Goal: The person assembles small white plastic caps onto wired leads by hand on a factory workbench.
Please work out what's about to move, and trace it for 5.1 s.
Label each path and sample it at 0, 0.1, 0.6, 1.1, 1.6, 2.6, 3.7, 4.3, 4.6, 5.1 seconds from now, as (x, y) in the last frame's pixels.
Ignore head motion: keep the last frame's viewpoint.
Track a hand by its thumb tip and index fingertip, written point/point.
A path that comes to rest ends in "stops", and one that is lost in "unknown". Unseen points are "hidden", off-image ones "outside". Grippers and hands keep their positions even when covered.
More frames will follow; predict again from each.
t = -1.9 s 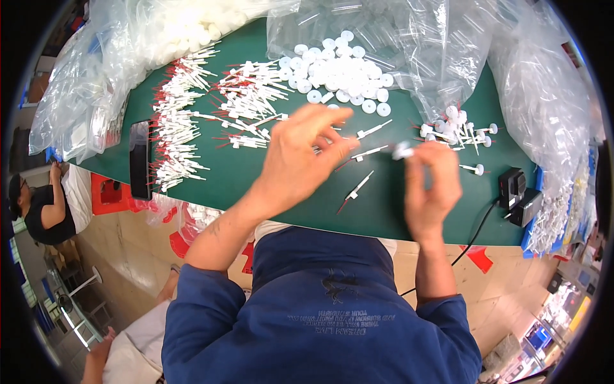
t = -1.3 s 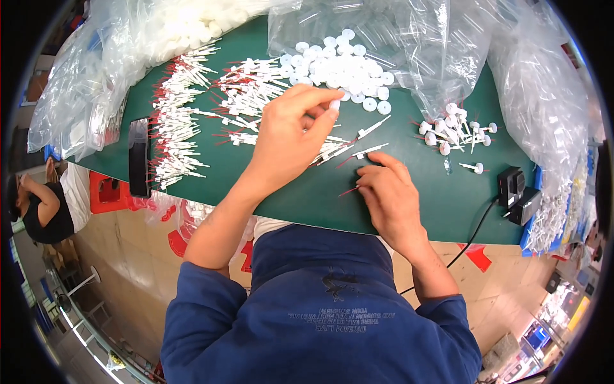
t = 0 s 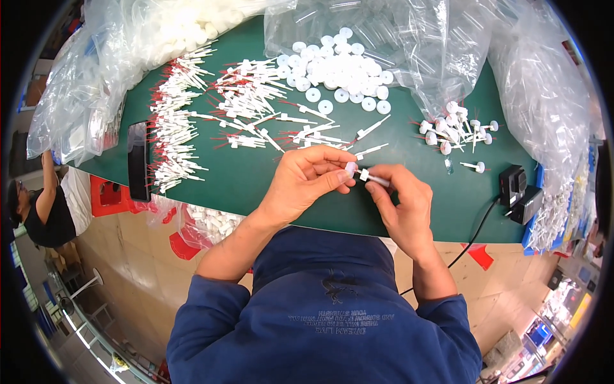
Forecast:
white plastic cap: (350, 169) (352, 170) (357, 179) hidden hidden hidden hidden hidden hidden hidden
white plastic cap: (325, 107) (325, 107) (325, 107) (324, 109) (322, 112) (341, 152) (355, 170) (384, 157) hidden hidden
white lead with red wire: (361, 156) (361, 156) (361, 156) (361, 156) (375, 164) (368, 170) (363, 174) (391, 161) hidden hidden
white plastic cap: (313, 94) (313, 94) (313, 94) (313, 94) (313, 94) (313, 94) (313, 94) (313, 94) (319, 104) (331, 123)
white lead with red wire: (362, 132) (362, 132) (362, 132) (362, 132) (362, 132) (362, 132) (362, 132) (362, 132) (362, 132) (380, 147)
left hand: (345, 175)/(354, 157) (345, 175)/(354, 158) (351, 186)/(361, 170) (329, 113)/(325, 102) (321, 113)/(324, 103) (336, 159)/(343, 142) (348, 172)/(358, 156) (361, 166)/(369, 147) (319, 100)/(319, 92) (307, 101)/(311, 90)
right hand: (367, 184)/(375, 166) (371, 181)/(374, 176) (368, 184)/(368, 180) (445, 141)/(455, 125) (382, 169)/(384, 164) (376, 173)/(379, 169) (366, 177)/(370, 173) (393, 165)/(398, 159) (403, 148)/(398, 123) (388, 151)/(388, 143)

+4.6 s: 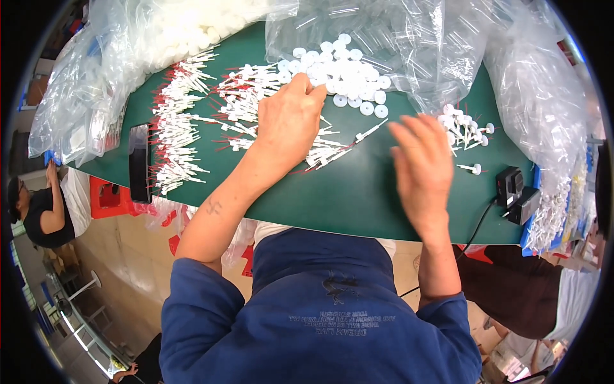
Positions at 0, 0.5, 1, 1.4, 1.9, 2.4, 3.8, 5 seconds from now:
white plastic cap: (319, 109) (330, 127) (341, 145) (343, 152) (341, 154) (342, 154) (430, 146) hidden
white lead with red wire: (360, 136) (377, 150) (376, 163) (372, 165) (372, 167) (369, 169) (439, 149) hidden
white plastic cap: (366, 108) (366, 108) (366, 108) (366, 108) (366, 108) (366, 108) (376, 120) (327, 150)
left hand: (318, 105)/(318, 97) (306, 106)/(310, 95) (331, 149)/(347, 132) (337, 157)/(348, 139) (337, 160)/(346, 142) (334, 157)/(345, 141) (379, 140)/(379, 124) (317, 153)/(332, 135)
right hand: (399, 151)/(395, 127) (385, 154)/(385, 147) (381, 169)/(381, 161) (377, 172)/(378, 161) (379, 173)/(378, 164) (376, 174)/(375, 166) (438, 157)/(444, 149) (371, 175)/(365, 162)

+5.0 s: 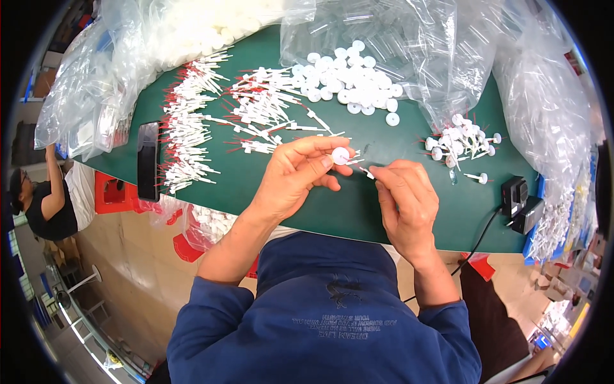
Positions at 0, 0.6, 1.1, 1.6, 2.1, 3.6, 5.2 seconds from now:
white plastic cap: (340, 156) (355, 174) (361, 185) hidden hidden hidden hidden
white lead with red wire: (369, 174) (366, 178) (364, 188) hidden hidden hidden hidden
white plastic cap: hidden hidden hidden hidden (317, 132) (356, 169) hidden
white lead with red wire: hidden hidden hidden (334, 172) (340, 172) (368, 176) hidden
left hand: (329, 158)/(344, 141) (348, 178)/(360, 163) (355, 188)/(366, 175) (355, 104)/(356, 84) (325, 146)/(330, 120) (349, 176)/(358, 158) (346, 129)/(351, 105)
right hand: (381, 182)/(376, 169) (372, 184)/(371, 172) (366, 190)/(366, 184) (460, 152)/(473, 131) (351, 179)/(350, 171) (372, 182)/(374, 170) (347, 172)/(343, 163)

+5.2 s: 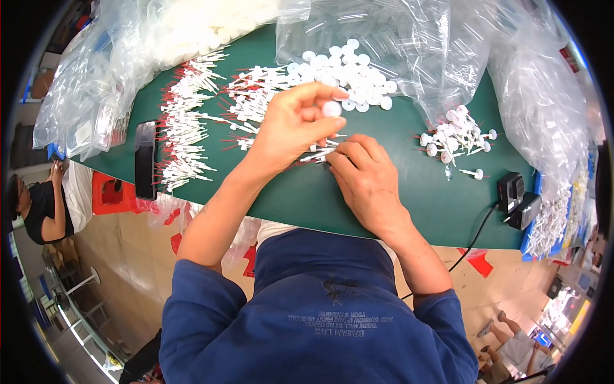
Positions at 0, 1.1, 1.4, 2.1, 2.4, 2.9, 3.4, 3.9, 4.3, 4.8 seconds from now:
white plastic cap: (331, 109) (326, 153) (333, 159) (350, 176) (401, 150) hidden hidden hidden hidden hidden
white lead with red wire: (321, 157) (358, 165) (359, 167) (354, 177) (408, 152) hidden hidden hidden hidden hidden
white plastic cap: hidden hidden hidden hidden hidden (322, 105) (322, 151) (336, 165) (342, 170) (346, 176)
white lead with red wire: hidden hidden hidden hidden (343, 166) (326, 162) (355, 167) (356, 169) (354, 171) (352, 178)
left hand: (339, 126)/(343, 102) (320, 157)/(333, 137) (328, 167)/(337, 144) (344, 181)/(353, 171) (357, 145)/(361, 120) (330, 115)/(326, 102) (316, 156)/(328, 134) (331, 170)/(343, 149) (336, 176)/(348, 158) (340, 181)/(353, 165)
right hand: (340, 169)/(336, 160) (367, 173)/(367, 167) (369, 173)/(370, 168) (357, 182)/(355, 177) (409, 157)/(413, 151) (340, 175)/(339, 163) (366, 175)/(366, 167) (368, 177)/(367, 171) (365, 180)/(363, 172) (358, 184)/(357, 179)

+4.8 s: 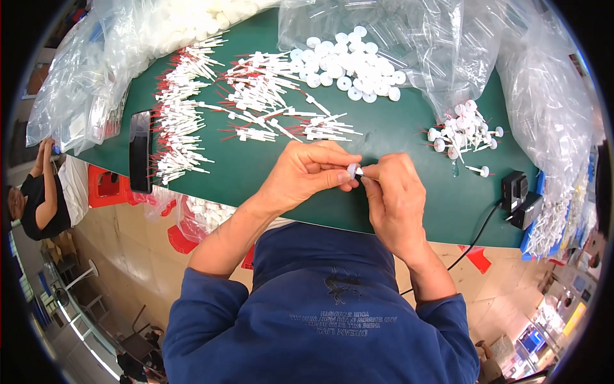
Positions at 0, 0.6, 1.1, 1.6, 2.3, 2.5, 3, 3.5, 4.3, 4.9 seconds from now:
white plastic cap: hidden hidden hidden (295, 114) (333, 143) (336, 146) (352, 163) (359, 168) hidden hidden
white lead with red wire: hidden hidden (317, 138) (361, 149) (368, 159) (369, 159) (361, 165) (363, 171) hidden hidden
white plastic cap: hidden hidden hidden hidden hidden hidden hidden hidden (328, 93) (345, 149)
white lead with red wire: hidden hidden hidden (350, 152) (350, 152) (350, 152) (350, 152) (350, 152) (356, 156) (373, 161)
left hand: (346, 175)/(360, 158) (315, 91)/(313, 73) (307, 88)/(318, 76) (300, 117)/(305, 106) (325, 145)/(337, 128) (332, 152)/(341, 131) (344, 168)/(356, 152) (351, 170)/(361, 154) (325, 98)/(332, 78) (333, 147)/(348, 137)
right hand: (365, 178)/(365, 173) (467, 145)/(485, 126) (335, 149)/(330, 139) (372, 155)/(373, 147) (384, 168)/(385, 162) (385, 168)/(386, 162) (367, 170)/(369, 163) (364, 172)/(364, 167) (365, 161)/(363, 150) (377, 168)/(379, 161)

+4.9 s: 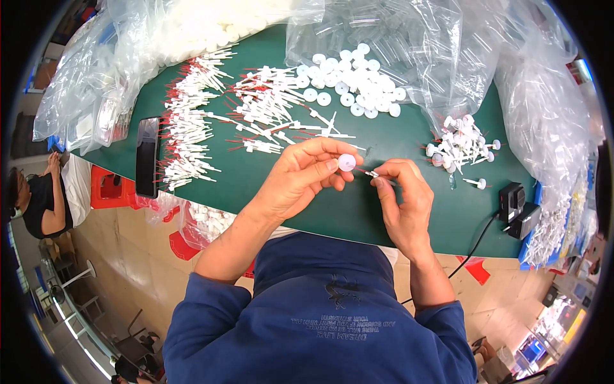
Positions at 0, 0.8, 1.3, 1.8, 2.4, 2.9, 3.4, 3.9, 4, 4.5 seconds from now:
white plastic cap: (346, 162) (348, 165) (349, 163) (356, 173) (356, 180) hidden hidden hidden hidden hidden
white plastic cap: hidden hidden hidden hidden hidden hidden (323, 98) (335, 151) (337, 153) (339, 158)
white lead with red wire: hidden hidden hidden hidden hidden hidden (325, 148) (367, 168) stops
left hand: (335, 160)/(350, 150) (344, 169)/(353, 152) (344, 165)/(353, 151) (349, 174)/(360, 162) (350, 181)/(361, 169) (326, 107)/(326, 94) (323, 104)/(328, 87) (324, 150)/(341, 137) (326, 152)/(344, 139) (337, 163)/(347, 147)
right hand: (377, 180)/(379, 173) (381, 180)/(380, 176) (378, 183)/(377, 180) (373, 181)/(374, 174) (359, 181)/(359, 181) (404, 158)/(405, 141) (345, 153)/(338, 143) (368, 173)/(368, 166) stops

